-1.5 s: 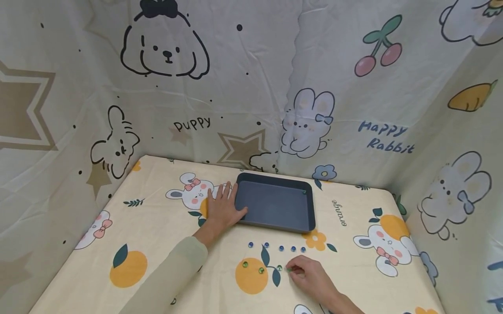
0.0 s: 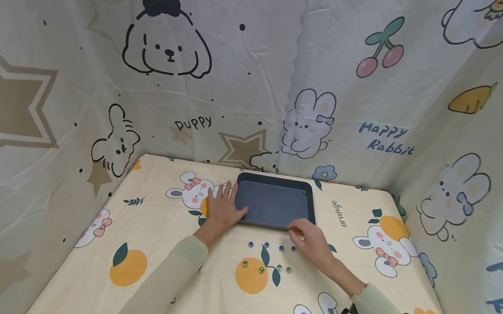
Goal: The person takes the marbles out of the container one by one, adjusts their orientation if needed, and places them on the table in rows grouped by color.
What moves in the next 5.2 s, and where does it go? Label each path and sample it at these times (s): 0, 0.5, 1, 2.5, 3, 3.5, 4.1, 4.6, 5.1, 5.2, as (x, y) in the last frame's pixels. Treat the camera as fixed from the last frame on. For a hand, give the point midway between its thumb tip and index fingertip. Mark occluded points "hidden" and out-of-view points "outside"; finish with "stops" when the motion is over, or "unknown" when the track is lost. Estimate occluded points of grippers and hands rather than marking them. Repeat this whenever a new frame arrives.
right hand: (287, 229) (290, 203) (296, 193) (299, 192) (297, 205) (301, 233) (298, 261) (298, 268) stops

